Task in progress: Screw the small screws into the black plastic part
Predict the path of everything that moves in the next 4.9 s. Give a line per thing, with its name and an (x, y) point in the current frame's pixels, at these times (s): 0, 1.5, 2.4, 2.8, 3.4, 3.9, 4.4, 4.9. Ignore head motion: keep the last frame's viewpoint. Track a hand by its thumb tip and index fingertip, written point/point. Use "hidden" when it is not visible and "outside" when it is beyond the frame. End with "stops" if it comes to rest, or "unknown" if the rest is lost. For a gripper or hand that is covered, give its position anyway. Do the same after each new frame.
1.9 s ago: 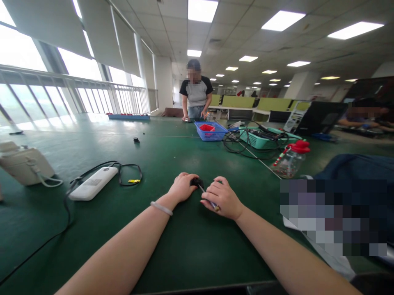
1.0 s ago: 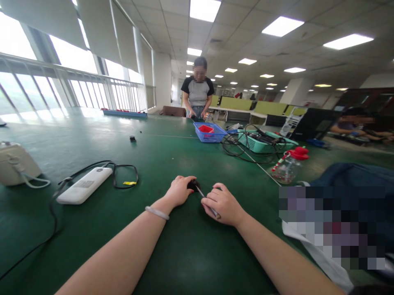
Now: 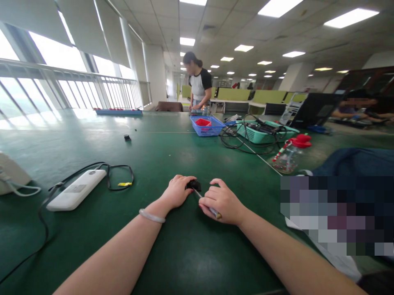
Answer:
small silver screwdriver: (209, 205) (218, 188) (215, 187) (221, 178) (214, 179) (221, 179) (225, 181) (224, 183)
black plastic housing: (194, 186) (194, 186) (193, 186) (194, 187) (194, 186) (197, 191) (198, 215) (83, 244)
left hand: (191, 189)/(196, 178) (193, 190)/(196, 179) (195, 190)/(198, 179) (182, 178)/(189, 168) (194, 184)/(194, 177) (202, 196)/(205, 182) (204, 221)/(207, 214) (100, 242)/(106, 231)
right hand: (202, 203)/(202, 206) (213, 180)/(210, 190) (210, 183)/(207, 189) (216, 176)/(213, 178) (210, 180)/(207, 180) (223, 171)/(217, 180) (224, 172)/(219, 181) (225, 175)/(219, 184)

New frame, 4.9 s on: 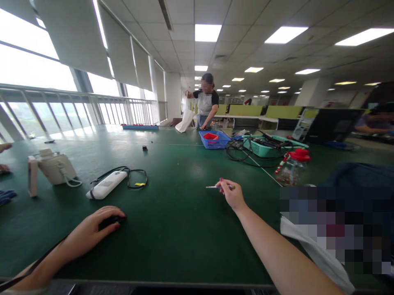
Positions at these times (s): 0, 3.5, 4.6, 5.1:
black plastic housing: (110, 222) (103, 224) (102, 228) (102, 228)
left hand: (120, 222)/(125, 216) (87, 232)/(112, 210) (104, 205)/(102, 215) (101, 214)/(103, 213)

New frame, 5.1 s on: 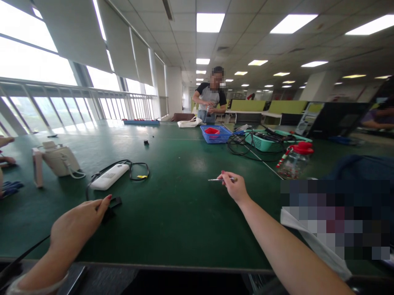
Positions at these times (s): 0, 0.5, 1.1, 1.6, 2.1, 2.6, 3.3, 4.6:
small silver screwdriver: (222, 179) (222, 180) (222, 180) (223, 179) (222, 180) (222, 179) (219, 177) (205, 196)
black plastic housing: (108, 215) (108, 215) (108, 215) (108, 215) (108, 211) (108, 214) (199, 182) (197, 181)
flat black plastic cover: (114, 202) (113, 201) (112, 200) (106, 199) hidden hidden hidden hidden
right hand: (221, 172)/(218, 182) (221, 172)/(218, 181) (221, 173)/(218, 182) (222, 172)/(219, 181) (221, 172)/(218, 182) (221, 173)/(218, 182) (216, 176)/(214, 177) (201, 197)/(202, 198)

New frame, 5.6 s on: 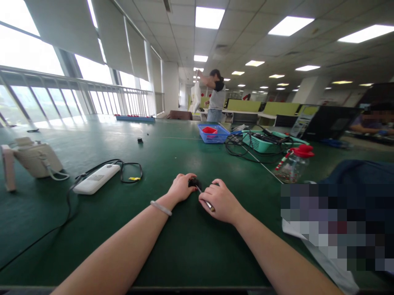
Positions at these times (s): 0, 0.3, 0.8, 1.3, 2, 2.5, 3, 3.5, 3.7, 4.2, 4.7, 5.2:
small silver screwdriver: (205, 198) (206, 198) (206, 198) (206, 197) (217, 183) (217, 185) (213, 189) (209, 191) (207, 193) (213, 189) (213, 187) (219, 179)
left hand: (195, 188)/(196, 176) (195, 188)/(196, 177) (195, 188)/(197, 179) (195, 188)/(197, 177) (196, 188)/(197, 171) (196, 188)/(198, 178) (197, 189)/(198, 178) (197, 191)/(199, 179) (197, 191)/(200, 179) (199, 191)/(200, 181) (199, 188)/(201, 177) (185, 182)/(190, 177)
right hand: (202, 199)/(202, 202) (202, 199)/(202, 202) (201, 199)/(202, 202) (200, 198)/(202, 200) (213, 178)/(212, 185) (211, 180)/(210, 186) (208, 186)/(207, 192) (203, 191)/(201, 195) (202, 192)/(200, 195) (207, 187)/(205, 191) (209, 184)/(205, 187) (215, 180)/(214, 179)

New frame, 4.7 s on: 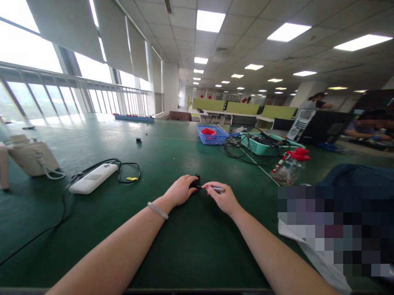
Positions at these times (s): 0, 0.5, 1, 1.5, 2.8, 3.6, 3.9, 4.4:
small silver screwdriver: (211, 188) (217, 180) (211, 183) (219, 180) (217, 181) stops
black plastic housing: (195, 185) (194, 186) (193, 182) (201, 199) (99, 228) stops
small black plastic insert: (198, 177) (198, 177) hidden hidden (79, 215) hidden hidden hidden
flat black plastic cover: hidden (186, 181) (181, 188) (175, 196) (82, 232) (82, 232) (84, 227) hidden
left hand: (197, 189)/(199, 178) (183, 182)/(188, 178) (200, 184)/(195, 172) (201, 203)/(207, 199) (81, 217)/(87, 201) unknown
right hand: (207, 185)/(203, 188) (213, 181)/(212, 180) (212, 182)/(209, 182) (220, 178)/(216, 179) (218, 180)/(213, 181) stops

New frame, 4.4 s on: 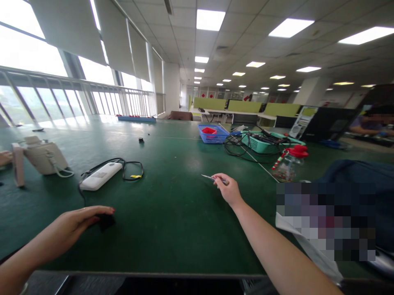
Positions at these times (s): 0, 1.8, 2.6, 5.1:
small silver screwdriver: (215, 179) (214, 181) (212, 180) (208, 189)
black plastic housing: (106, 220) (112, 221) (192, 183) (193, 183)
left hand: (99, 218)/(112, 212) (121, 224)/(117, 211) (191, 186)/(193, 180) unknown
right hand: (215, 178)/(211, 179) (214, 179)/(211, 179) (209, 180)/(207, 181) (201, 189)/(204, 192)

